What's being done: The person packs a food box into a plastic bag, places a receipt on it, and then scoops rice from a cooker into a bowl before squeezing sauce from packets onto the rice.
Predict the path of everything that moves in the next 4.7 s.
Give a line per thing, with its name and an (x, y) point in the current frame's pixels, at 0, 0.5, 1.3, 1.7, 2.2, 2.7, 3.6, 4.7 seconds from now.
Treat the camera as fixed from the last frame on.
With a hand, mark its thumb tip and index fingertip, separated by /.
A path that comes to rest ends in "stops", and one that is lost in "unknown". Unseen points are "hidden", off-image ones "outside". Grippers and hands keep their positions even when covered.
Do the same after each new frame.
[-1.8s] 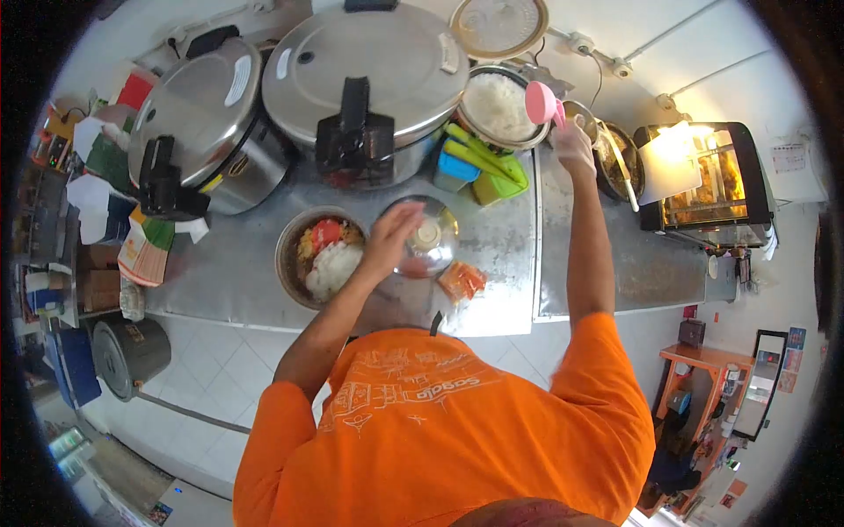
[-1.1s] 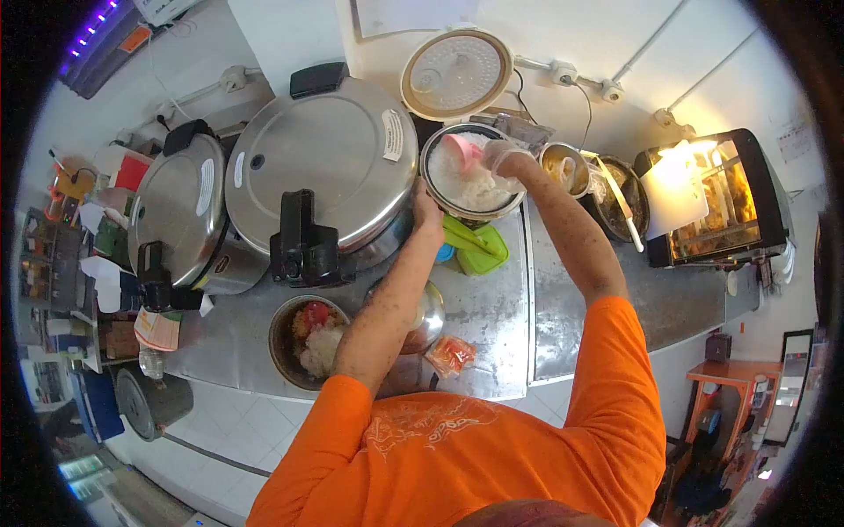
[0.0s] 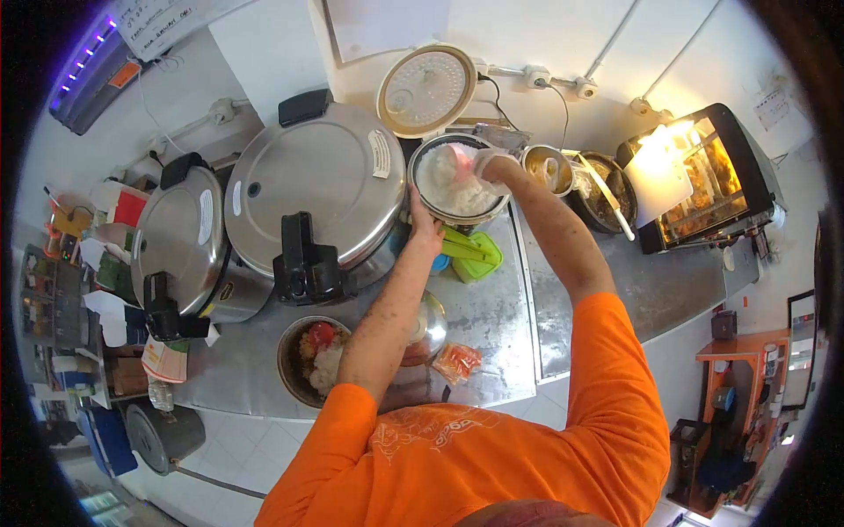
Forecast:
pink rice scoop: (463, 162) (473, 166) (397, 321) (330, 359) (330, 370) (334, 378) (328, 375) (346, 367)
left hand: (409, 183)/(434, 202) (410, 221)/(425, 228) (214, 410)/(219, 407) (213, 406)/(219, 402) (259, 390)/(268, 382) (262, 408)/(269, 401) (259, 397)/(262, 390) (243, 430)/(245, 427)
right hand: (478, 175)/(476, 174) (487, 181)/(490, 186) (406, 369)/(397, 351) (351, 387)/(345, 365) (345, 376)/(340, 361) (417, 305)/(414, 295) (335, 399)/(327, 371) (316, 370)/(317, 363)

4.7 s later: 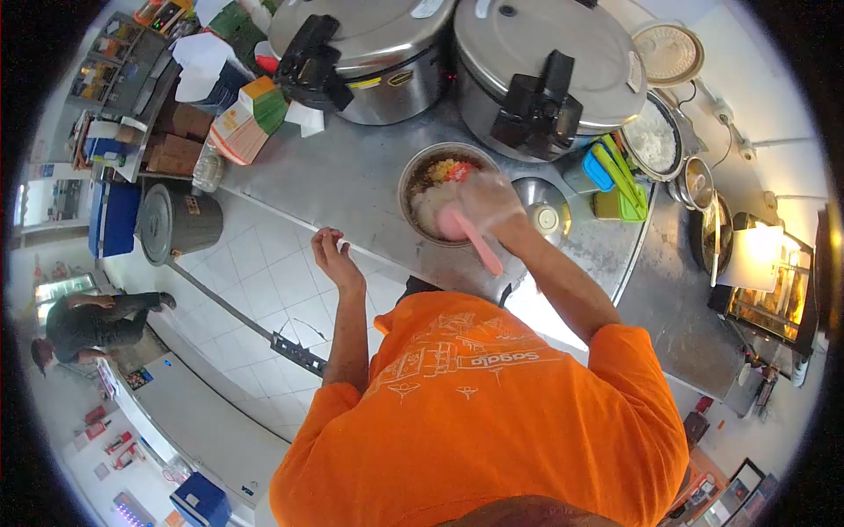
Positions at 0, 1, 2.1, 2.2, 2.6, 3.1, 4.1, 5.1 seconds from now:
pink rice scoop: (460, 227) (460, 227) (671, 135) (665, 145) (630, 129) (650, 114) (668, 134) (494, 191)
red plastic spoon: (458, 171) (439, 167) (461, 158) stops
left hand: (327, 232)/(329, 230) (337, 189)/(341, 186) (627, 142)/(634, 167) (622, 140)/(633, 164) (628, 138)/(641, 160) (623, 128)/(618, 146) (601, 171)/(609, 177) (354, 203)/(374, 208)
right hand: (463, 206)/(462, 199) (435, 167)/(442, 158) (689, 148)/(692, 149) (682, 160)/(684, 158) (656, 154)/(659, 159) (668, 134)/(668, 128) (672, 158)/(675, 164) (496, 218)/(499, 198)

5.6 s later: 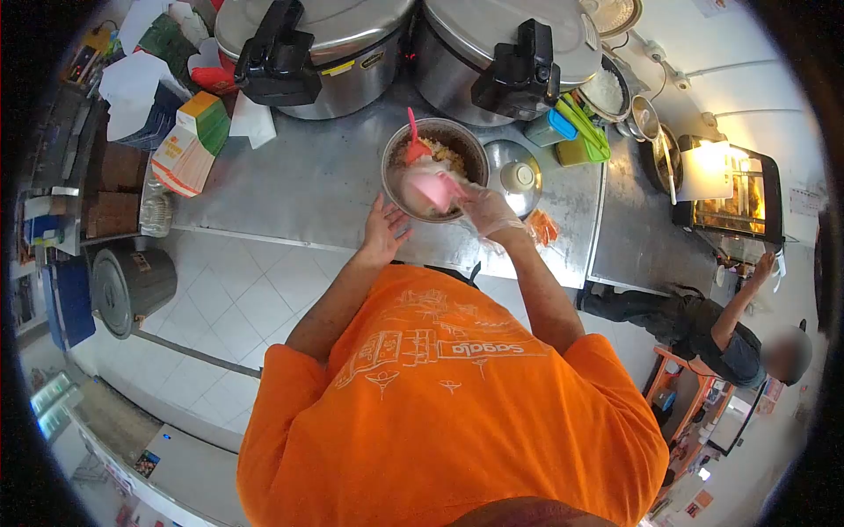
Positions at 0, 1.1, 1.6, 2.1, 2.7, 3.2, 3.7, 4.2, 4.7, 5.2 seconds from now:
pink rice scoop: (434, 188) (457, 188) (434, 141) (460, 145) (447, 178) (536, 135) (630, 226) (585, 41) (618, 85) (610, 86)
white rice cooker lid: (616, 13) (616, 13) (616, 13) (616, 13) (616, 13) (616, 13) (635, 46) (623, 94) (609, 88) (609, 88)
left hand: (377, 193)/(397, 203) (407, 195)/(401, 198) (407, 197)/(401, 200) (408, 195)/(400, 199) (408, 197)/(401, 199) (629, 62)/(619, 32) (662, 67)/(642, 31) (636, 137)/(626, 116) (567, 223)/(563, 207) (309, 385)/(304, 389)
right hand: (458, 198)/(452, 184) (470, 186)/(477, 188) (459, 168)/(459, 166) (480, 166)/(484, 157) (518, 198)/(513, 172) (602, 179)/(597, 164) (652, 244)/(652, 239) (659, 108)/(658, 98) (679, 127)/(696, 118) (235, 394)/(201, 307)

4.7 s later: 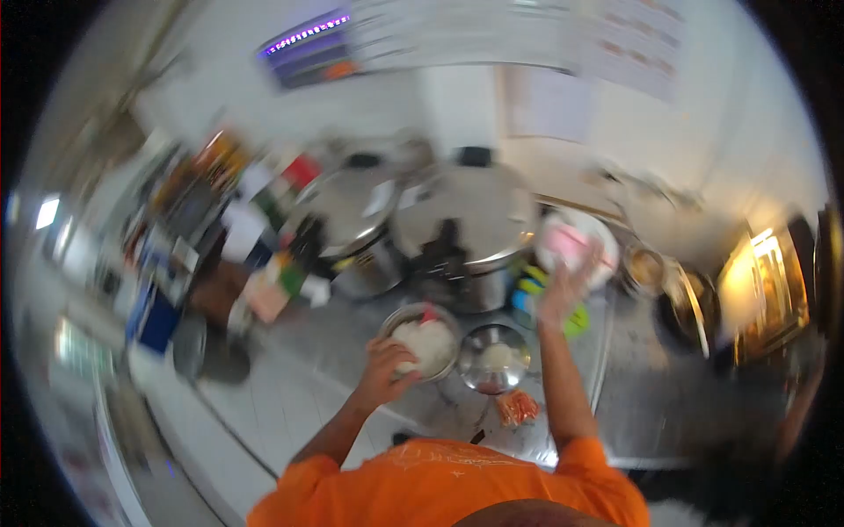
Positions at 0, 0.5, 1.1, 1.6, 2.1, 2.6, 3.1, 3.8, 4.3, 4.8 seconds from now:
pink-handled scissors: hidden hidden hidden (203, 205) (221, 208) (208, 240) (213, 387) (339, 404) (504, 465) (515, 448)
left hand: (424, 371)/(414, 356) (256, 423)/(252, 424) (207, 334)/(210, 333) (209, 338)/(212, 342) (207, 314)/(209, 316) (214, 305)/(218, 306) (216, 342)/(223, 342) (308, 381)/(319, 381) (511, 417)/(522, 406) (537, 405)/(541, 398)
right hand: (552, 262)/(589, 240) (212, 380)/(223, 344) (221, 287)/(225, 296) (210, 224)/(214, 225) (226, 208)/(230, 205) (214, 247)/(219, 250) (226, 394)/(229, 403) (341, 415)/(346, 422) (493, 468)/(497, 476) (545, 422)/(550, 417)

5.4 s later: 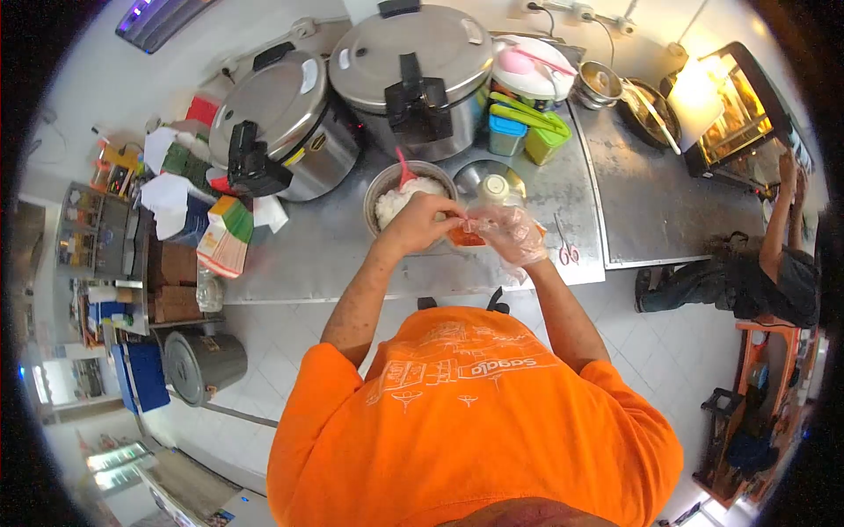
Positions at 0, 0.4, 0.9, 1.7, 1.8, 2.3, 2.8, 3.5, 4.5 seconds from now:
pink-handled scissors: (564, 244) (564, 244) (564, 244) (565, 239) (571, 239) (524, 246) (528, 255) (569, 256) (612, 251)
orange sauce packet: (466, 233) (424, 240) (438, 250) (479, 230) (482, 226) (478, 224) (487, 226) (531, 233) (582, 253)
left hand: (459, 219)/(461, 210) (410, 223)/(412, 219) (431, 231)/(431, 230) (472, 213)/(477, 211) (474, 211)/(479, 209) (459, 202)/(472, 206) (465, 206)/(477, 211) (518, 210)/(529, 218) (583, 235)/(588, 241)
right hand: (474, 225)/(473, 213) (426, 222)/(428, 219) (445, 243)/(450, 243) (569, 252)/(578, 248) (566, 251)/(575, 248) (520, 268)/(519, 242) (523, 277)/(524, 251) (561, 271)/(582, 255) (607, 262)/(621, 251)

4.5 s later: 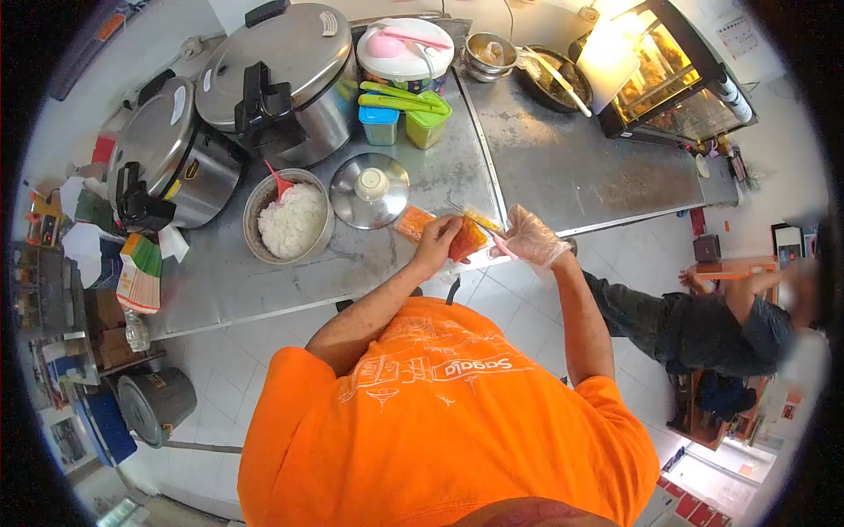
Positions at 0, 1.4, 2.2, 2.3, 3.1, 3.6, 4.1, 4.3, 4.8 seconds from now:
pink-handled scissors: (492, 233) (470, 227) stops
orange sauce packet: (467, 238) (282, 231) (291, 217) (288, 216) (287, 225) (286, 227) (286, 222) (289, 221) (269, 222)
left hand: (457, 220)/(467, 225) (286, 245)/(290, 244) (292, 228)/(296, 233) (295, 230)/(299, 234) (286, 231)/(292, 233) (282, 227)/(292, 227) (283, 227)/(289, 230) (281, 226)/(291, 231) (271, 225)/(279, 219)
right hand: (490, 246)/(508, 230) (293, 224)/(297, 226) (286, 223)/(290, 226) (284, 223)/(289, 225) (292, 225)/(298, 216) (291, 222)/(297, 215) (288, 215)/(297, 213) (300, 219)/(305, 213) (275, 227)/(276, 216)

